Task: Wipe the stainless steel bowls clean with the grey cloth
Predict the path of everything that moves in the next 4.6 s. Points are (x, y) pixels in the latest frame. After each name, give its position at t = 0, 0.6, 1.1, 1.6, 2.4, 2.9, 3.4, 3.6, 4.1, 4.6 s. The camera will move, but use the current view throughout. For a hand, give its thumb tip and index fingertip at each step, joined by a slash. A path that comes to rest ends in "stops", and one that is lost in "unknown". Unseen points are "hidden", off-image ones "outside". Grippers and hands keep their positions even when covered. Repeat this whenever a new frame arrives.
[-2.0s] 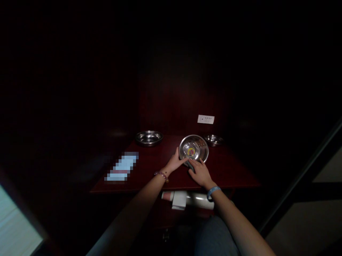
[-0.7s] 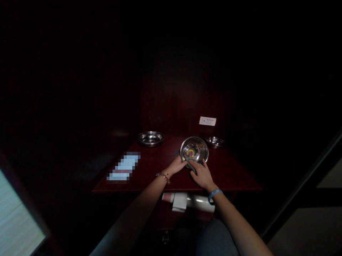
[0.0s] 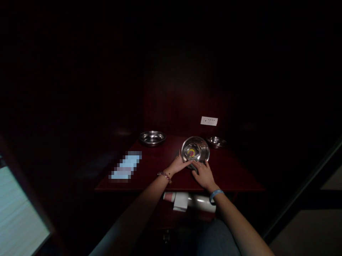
left hand: (192, 161)/(189, 151) (186, 158)/(188, 151) (193, 163)/(187, 151) (188, 159)/(188, 149) (191, 162)/(189, 153) (186, 156)/(186, 148) (191, 164)/(189, 153) (190, 162)/(188, 153) (187, 159)/(187, 150) (192, 163)/(187, 150)

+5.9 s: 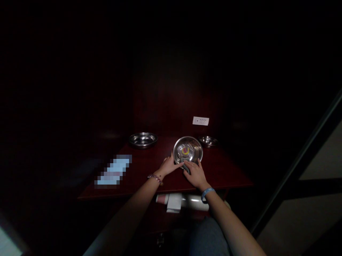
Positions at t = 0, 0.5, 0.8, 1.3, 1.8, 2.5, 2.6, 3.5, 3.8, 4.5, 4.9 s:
left hand: (183, 163)/(178, 152) (180, 161)/(179, 152) (177, 158)/(177, 151) (183, 163)/(179, 157) (179, 159)/(179, 158) (178, 155)/(176, 153) (180, 158)/(177, 154) (179, 160)/(178, 154) (178, 159)/(177, 155) (176, 154)/(175, 148) (178, 154)/(174, 147)

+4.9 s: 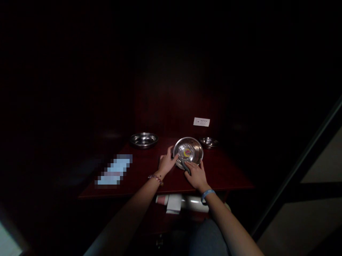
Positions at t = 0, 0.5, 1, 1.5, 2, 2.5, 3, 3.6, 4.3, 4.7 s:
left hand: (178, 155)/(174, 147) (181, 162)/(177, 154) (179, 160)/(177, 152) (176, 155)/(176, 150) (181, 160)/(178, 154) (180, 161)/(178, 153) (179, 160)/(178, 154) (177, 157)/(177, 150) (178, 156)/(176, 152) (182, 162)/(179, 153)

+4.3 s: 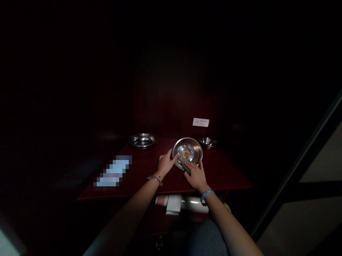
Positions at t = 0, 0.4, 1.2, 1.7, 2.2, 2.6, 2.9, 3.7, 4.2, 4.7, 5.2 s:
left hand: (177, 156)/(176, 152) (182, 163)/(178, 154) (176, 156)/(176, 150) (180, 160)/(175, 148) (176, 155)/(174, 145) (182, 160)/(175, 148) (180, 161)/(176, 148) (180, 158)/(174, 148) (180, 161)/(178, 150) (176, 154)/(175, 152) (182, 162)/(178, 155)

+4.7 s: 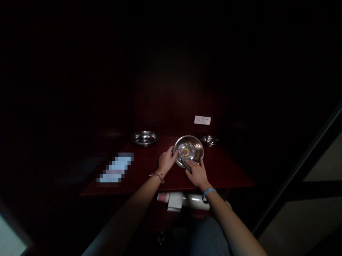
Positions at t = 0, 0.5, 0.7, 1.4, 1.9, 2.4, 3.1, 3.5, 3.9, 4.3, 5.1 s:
left hand: (178, 152)/(176, 150) (183, 160)/(179, 152) (182, 160)/(179, 153) (180, 155)/(177, 153) (182, 160)/(179, 153) (180, 157)/(179, 153) (185, 161)/(181, 153) stops

